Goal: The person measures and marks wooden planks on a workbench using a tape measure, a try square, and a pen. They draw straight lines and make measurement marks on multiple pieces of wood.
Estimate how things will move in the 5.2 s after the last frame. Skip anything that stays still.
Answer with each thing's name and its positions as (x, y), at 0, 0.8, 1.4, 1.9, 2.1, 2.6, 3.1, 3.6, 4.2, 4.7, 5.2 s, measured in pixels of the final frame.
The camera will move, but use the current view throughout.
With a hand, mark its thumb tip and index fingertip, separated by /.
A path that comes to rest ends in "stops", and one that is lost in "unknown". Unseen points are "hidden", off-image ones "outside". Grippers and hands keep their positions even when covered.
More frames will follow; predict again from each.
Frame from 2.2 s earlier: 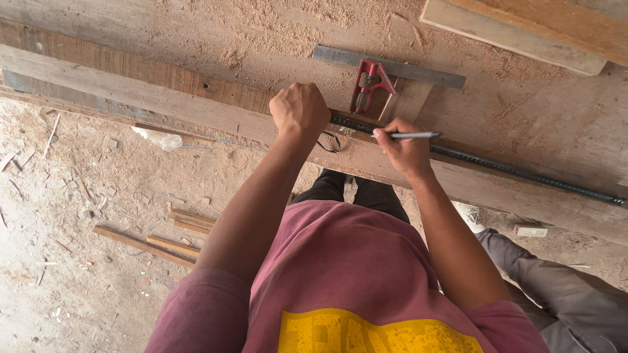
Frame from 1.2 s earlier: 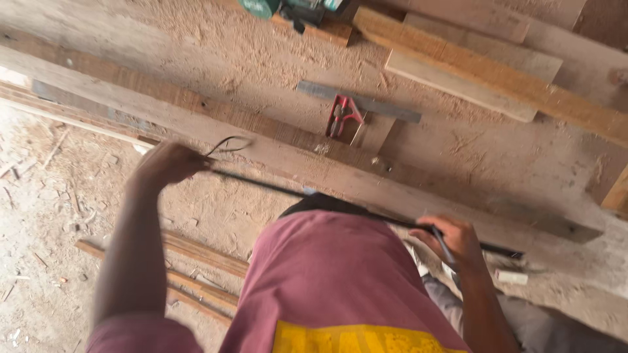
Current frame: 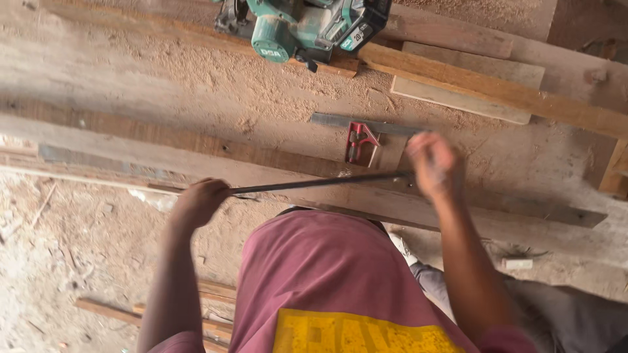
tape measure with black blade: (245, 189) (296, 191) (321, 201) (327, 202) (333, 203) (336, 195) (334, 195) (336, 195) (341, 195) stops
grey pen: (432, 165) (409, 152) (371, 270) (350, 237) (350, 237) (350, 237) (346, 246) (353, 246) (396, 175) (390, 177) (380, 187)
red and steel try square: (365, 132) (369, 133) (358, 201) (341, 193) (339, 195) (340, 190) (340, 190) (342, 191) (348, 193) stops
left hand: (230, 191)/(229, 190) (290, 187)/(289, 187) (314, 197)/(315, 194) (322, 190)/(323, 192) (325, 185)/(336, 188) (326, 181)/(345, 174) (324, 179)/(347, 170) (325, 178)/(348, 173) (338, 180)/(341, 182) (344, 178)/(349, 177) (342, 181)/(344, 182)
right hand: (403, 147)/(405, 142) (398, 151)/(407, 142) (355, 238)/(362, 244) (334, 213)/(341, 221) (334, 215)/(339, 220) (335, 220)/(340, 223) (333, 231)/(338, 232) (348, 232)/(348, 239) (371, 159)/(375, 168) (368, 160)/(373, 169) (364, 171)/(368, 174)

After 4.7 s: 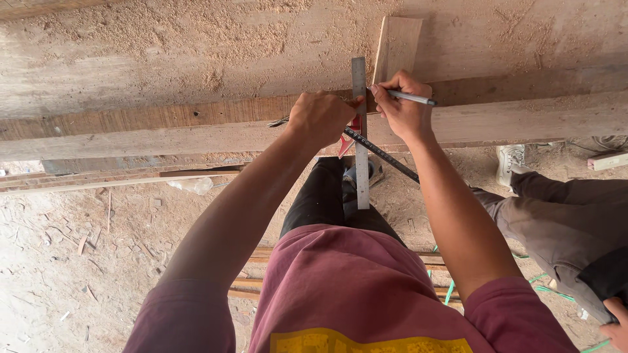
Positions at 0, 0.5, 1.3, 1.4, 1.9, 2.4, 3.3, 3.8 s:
tape measure with black blade: (352, 134) (355, 135) (356, 134) (355, 133) (353, 131) (305, 182) (237, 207) (157, 201)
grey pen: (406, 96) (396, 113) (425, 104) (420, 134) (370, 180) (359, 228) (289, 200) (269, 146)
red and steel try square: (358, 129) (358, 130) (357, 128) (357, 128) (353, 128) (310, 173) (215, 179) (144, 188)
left hand: (348, 114)/(356, 111) (348, 117)/(352, 118) (350, 113)/(340, 119) (354, 111)/(339, 122) (346, 108)/(352, 110) (287, 182)/(285, 180) (216, 217)/(224, 210) (142, 213)/(151, 209)
right hand: (373, 83)/(381, 92) (372, 98)/(378, 101) (398, 84)/(392, 84) (404, 105)/(397, 106) (355, 165)/(367, 166) (345, 206)/(351, 212) (265, 191)/(273, 194) (250, 149)/(254, 118)

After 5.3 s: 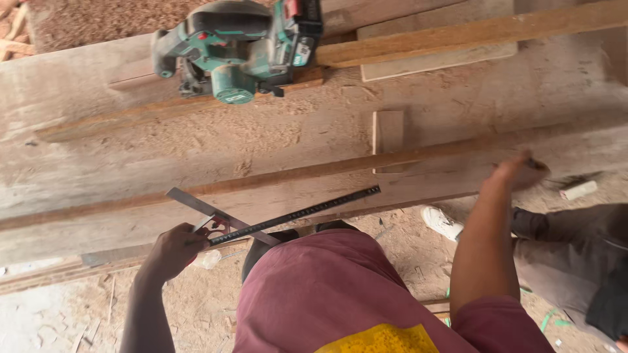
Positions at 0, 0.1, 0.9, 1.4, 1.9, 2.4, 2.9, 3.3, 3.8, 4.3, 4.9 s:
tape measure with black blade: (221, 239) (224, 237) (237, 221) (263, 206) (283, 215) (287, 224) (246, 238) (271, 199) (261, 201) (264, 199) (269, 189)
grey pen: (530, 164) (515, 151) (502, 155) (431, 174) (320, 193) (342, 168) (391, 120) (430, 132) (410, 177) (402, 170) (414, 165)
red and steel try square: (221, 220) (222, 217) (238, 200) (265, 188) (287, 197) (303, 153) (384, 107) stops
left hand: (207, 244)/(205, 240) (210, 240)/(208, 236) (227, 225)/(224, 223) (251, 209)/(249, 206) (271, 216)/(272, 215) (270, 230)/(272, 231) (233, 243)/(235, 246) (255, 199)/(255, 201) (248, 202)/(249, 200) (250, 201)/(253, 193) (256, 189)/(249, 188)
right hand: (530, 148)/(531, 159) (518, 130)/(527, 148) (493, 133)/(516, 146) (410, 164)/(423, 160) (307, 194)/(310, 184) (317, 159)/(318, 143) (381, 108)/(384, 99) (410, 128)/(423, 117) (401, 164)/(414, 157) (401, 163)/(407, 161) (407, 153)/(417, 158)

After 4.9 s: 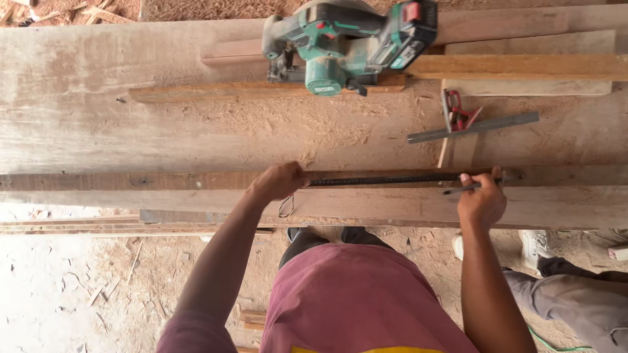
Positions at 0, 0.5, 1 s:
tape measure with black blade: (319, 182) (324, 183) (253, 174)
grey pen: (468, 187) (481, 187) (486, 187)
left hand: (308, 180)/(300, 178) (307, 180)/(308, 177) (241, 173)/(242, 172)
right hand: (463, 174)/(473, 181) (472, 173)/(481, 175) (479, 175)/(483, 177)

